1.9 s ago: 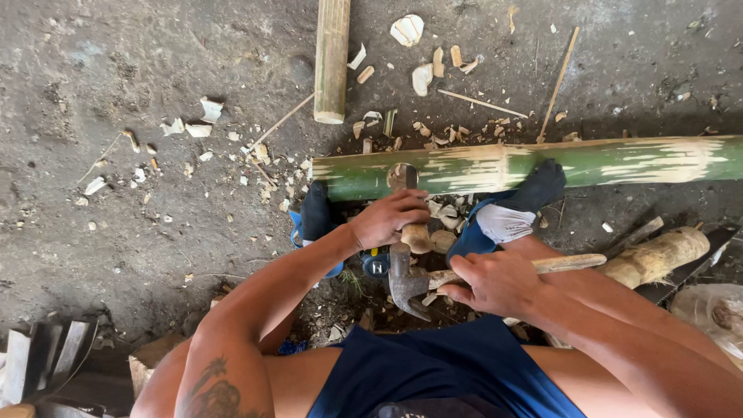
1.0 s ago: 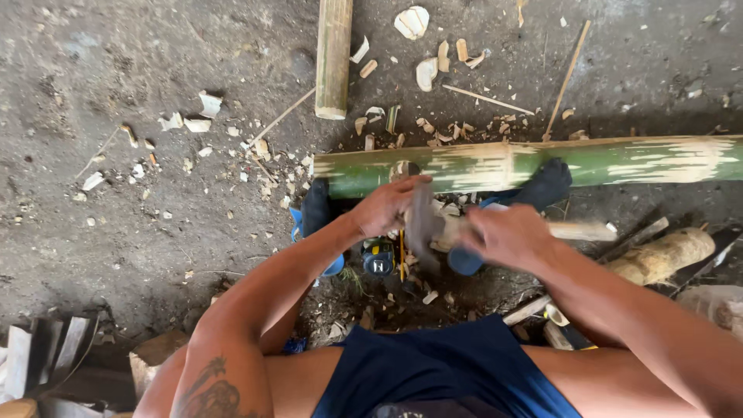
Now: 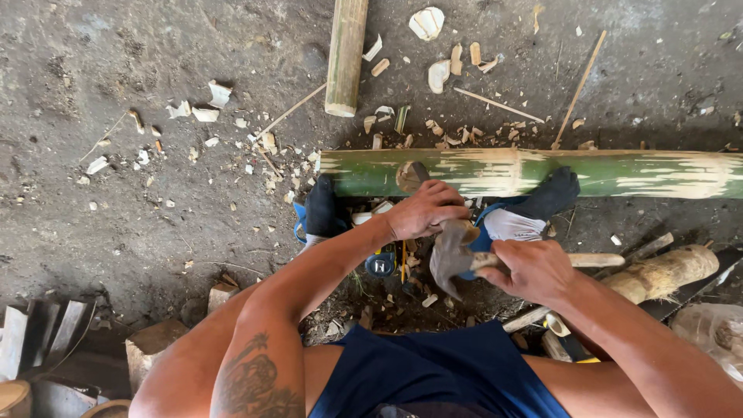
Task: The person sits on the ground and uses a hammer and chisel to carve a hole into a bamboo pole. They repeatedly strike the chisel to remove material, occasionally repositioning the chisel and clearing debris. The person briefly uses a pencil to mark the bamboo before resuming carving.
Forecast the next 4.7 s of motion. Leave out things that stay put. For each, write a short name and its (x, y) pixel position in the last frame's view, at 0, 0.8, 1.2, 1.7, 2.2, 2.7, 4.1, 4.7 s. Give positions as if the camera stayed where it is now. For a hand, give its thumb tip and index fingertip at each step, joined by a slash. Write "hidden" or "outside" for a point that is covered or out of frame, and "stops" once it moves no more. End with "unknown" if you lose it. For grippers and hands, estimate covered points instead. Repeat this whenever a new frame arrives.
claw hammer with wooden handle: (483, 261) (483, 243) (461, 253) (456, 271) (455, 254) (443, 290) (433, 266) (422, 271)
chisel with wooden handle: (439, 202) (427, 197) (413, 201) (406, 215) (409, 207) (402, 209) (393, 202) (396, 200)
left hand: (444, 235)/(469, 217) (436, 231)/(460, 205) (414, 220)/(434, 216) (411, 233)/(426, 216) (417, 229)/(425, 206) (408, 223)/(417, 203) (393, 218)/(406, 203) (395, 214)/(409, 196)
right hand: (480, 273)/(502, 258) (475, 263)/(497, 251) (459, 266)/(482, 253) (456, 286)/(480, 270) (455, 270)/(479, 257) (434, 295)/(454, 268) (428, 280)/(450, 261) (416, 278)/(442, 258)

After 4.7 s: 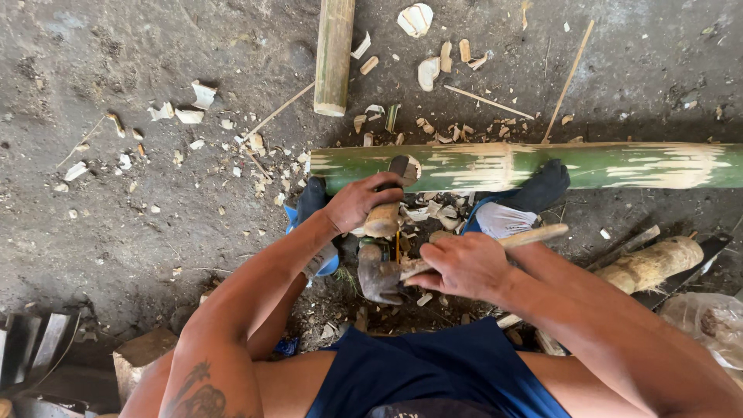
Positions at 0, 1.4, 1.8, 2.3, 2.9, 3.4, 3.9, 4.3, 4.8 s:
claw hammer with wooden handle: (416, 268) (428, 211) (431, 263) (430, 263) (422, 245) (439, 239) (431, 224) (460, 153) (393, 174)
chisel with wooden handle: (388, 197) (391, 178) (401, 196) (401, 194) (404, 183) (397, 189) (396, 174) (384, 137) (255, 149)
left hand: (387, 212)/(401, 193) (404, 201)/(412, 170) (393, 226)/(414, 211) (399, 214)/(416, 193) (404, 199)/(421, 189) (384, 213)/(411, 200) (397, 192)/(408, 169) (396, 149)/(391, 111) (277, 151)/(283, 132)
right hand: (410, 276)/(435, 255) (417, 233)/(445, 226) (424, 278)/(445, 262) (423, 271)/(446, 252) (410, 260)/(441, 247) (435, 260)/(452, 254) (418, 229)/(441, 223) (452, 164)/(461, 172) (384, 183)/(394, 176)

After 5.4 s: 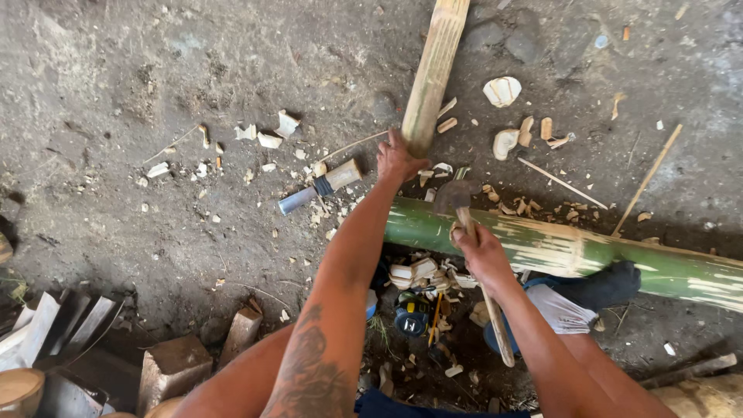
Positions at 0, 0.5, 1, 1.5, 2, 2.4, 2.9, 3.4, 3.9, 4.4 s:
claw hammer with wooden handle: (469, 228) (501, 264) (555, 274) (635, 287) hidden outside hidden outside outside outside
short pale bamboo tube: (437, 67) (474, 152) (486, 171) (548, 195) (583, 218) (597, 240) (610, 238) (629, 227) (612, 230) (606, 225)
left hand: (431, 160)/(391, 125) (474, 182)/(456, 177) (505, 119)/(464, 87) (561, 244)/(515, 151) (576, 265)/(550, 167) (632, 285)/(624, 170) (640, 277)/(628, 166) (648, 269)/(636, 165) (635, 266)/(614, 172) (625, 271)/(606, 172)
right hand: (457, 232)/(459, 230) (504, 214)/(486, 230) (540, 288)/(541, 275) (613, 300)/(610, 288) unknown

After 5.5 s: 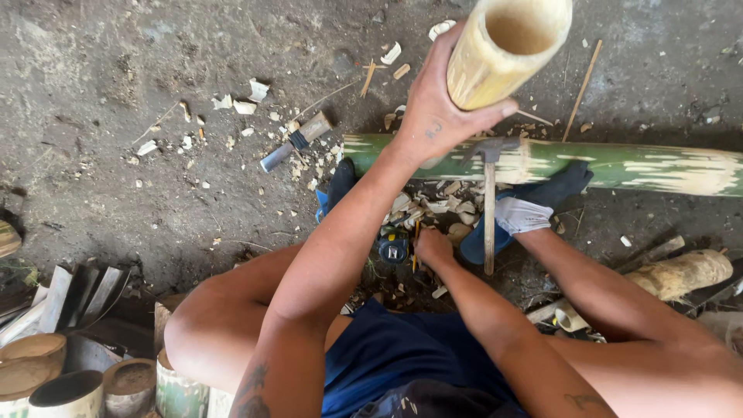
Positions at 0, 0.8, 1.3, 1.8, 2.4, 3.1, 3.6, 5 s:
short pale bamboo tube: (493, 64) (450, 256) (455, 251) (460, 240) (485, 100) (479, 127) (525, 139) (422, 63)
yellow pencil: (416, 246) (449, 128) (418, 137) (464, 134) (426, 198) (489, 191) (459, 101) (389, 204)
left hand: (509, 110)/(472, 20) (462, 297)/(478, 254) (467, 284)/(482, 248) (471, 278)/(476, 234) (494, 153)/(477, 64) (493, 171)/(471, 84) (523, 183)/(511, 90) (329, 138)/(328, 116)
right hand: (416, 238)/(423, 238) (445, 132)/(446, 128) (413, 141)/(416, 145) (451, 129)/(449, 129) (423, 195)/(423, 183) (479, 178)/(479, 163) (516, 145)/(501, 113) (400, 227)/(383, 208)

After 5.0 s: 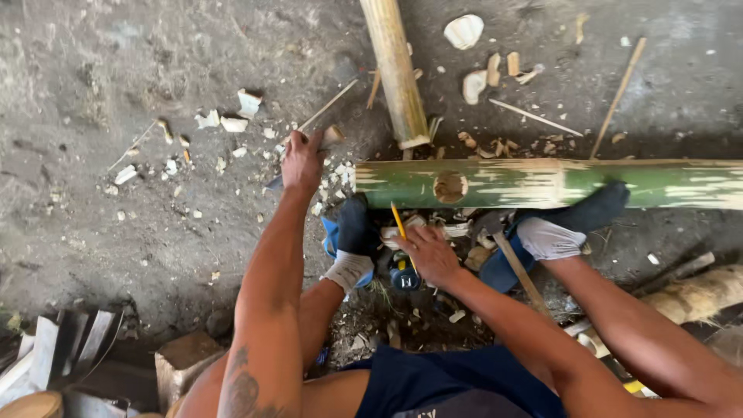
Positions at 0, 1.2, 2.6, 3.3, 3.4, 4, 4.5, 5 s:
claw hammer with wooden handle: (509, 253) (571, 235) (516, 278) (512, 275) (529, 316) (516, 280) (498, 289) (476, 254)
chisel with wooden handle: (304, 157) (479, 236) (473, 230) (468, 223) (471, 237) (461, 237) (452, 228) (447, 207)
yellow pencil: (403, 236) (440, 264) stops
left hand: (328, 156)/(325, 130) (472, 246)/(503, 235) (469, 254)/(488, 228) (467, 251)/(484, 225) (466, 250)/(481, 222) (448, 263)/(482, 240) (440, 252)/(466, 225) (446, 243)/(459, 218)
right hand: (413, 253)/(394, 233) (550, 232)/(555, 230) (514, 290)/(519, 285) (503, 288)/(514, 289) (504, 289)/(510, 288) (508, 291)/(517, 292) (482, 295)/(504, 289) (460, 272)/(481, 266)

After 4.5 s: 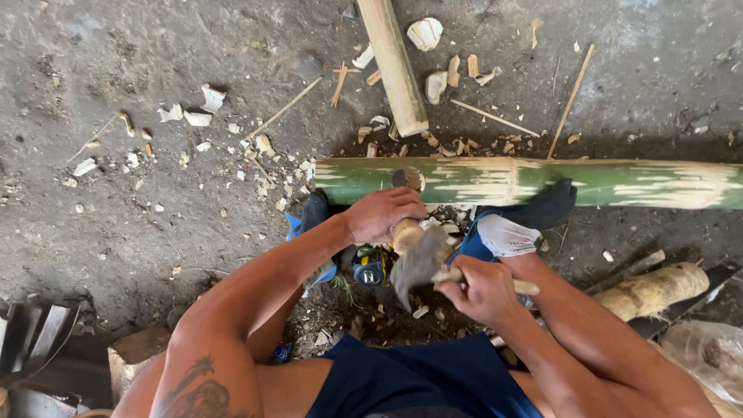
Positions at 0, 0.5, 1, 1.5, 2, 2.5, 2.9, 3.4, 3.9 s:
claw hammer with wooden handle: (446, 273) (428, 240) (419, 276) (415, 249) (405, 260) (410, 224) (433, 233) (443, 268) (445, 260)
chisel with wooden handle: (405, 214) (401, 194) (389, 212) (389, 197) (384, 200) (397, 186) (401, 184) (401, 205) (410, 200)
left hand: (400, 239)/(423, 213) (406, 231)/(418, 206) (383, 242)/(408, 225) (373, 219)/(404, 214) (379, 219)/(400, 204) (391, 217)/(406, 200) (403, 207)/(421, 186) (386, 220)/(421, 214) (396, 223)/(427, 204)
right hand: (434, 279)/(456, 275) (415, 258)/(436, 252) (409, 292)/(430, 272) (409, 266)/(436, 260) (402, 261)/(427, 250) (404, 246)/(431, 244) (424, 239)/(447, 237) (438, 279)/(463, 274) (436, 270)/(466, 265)

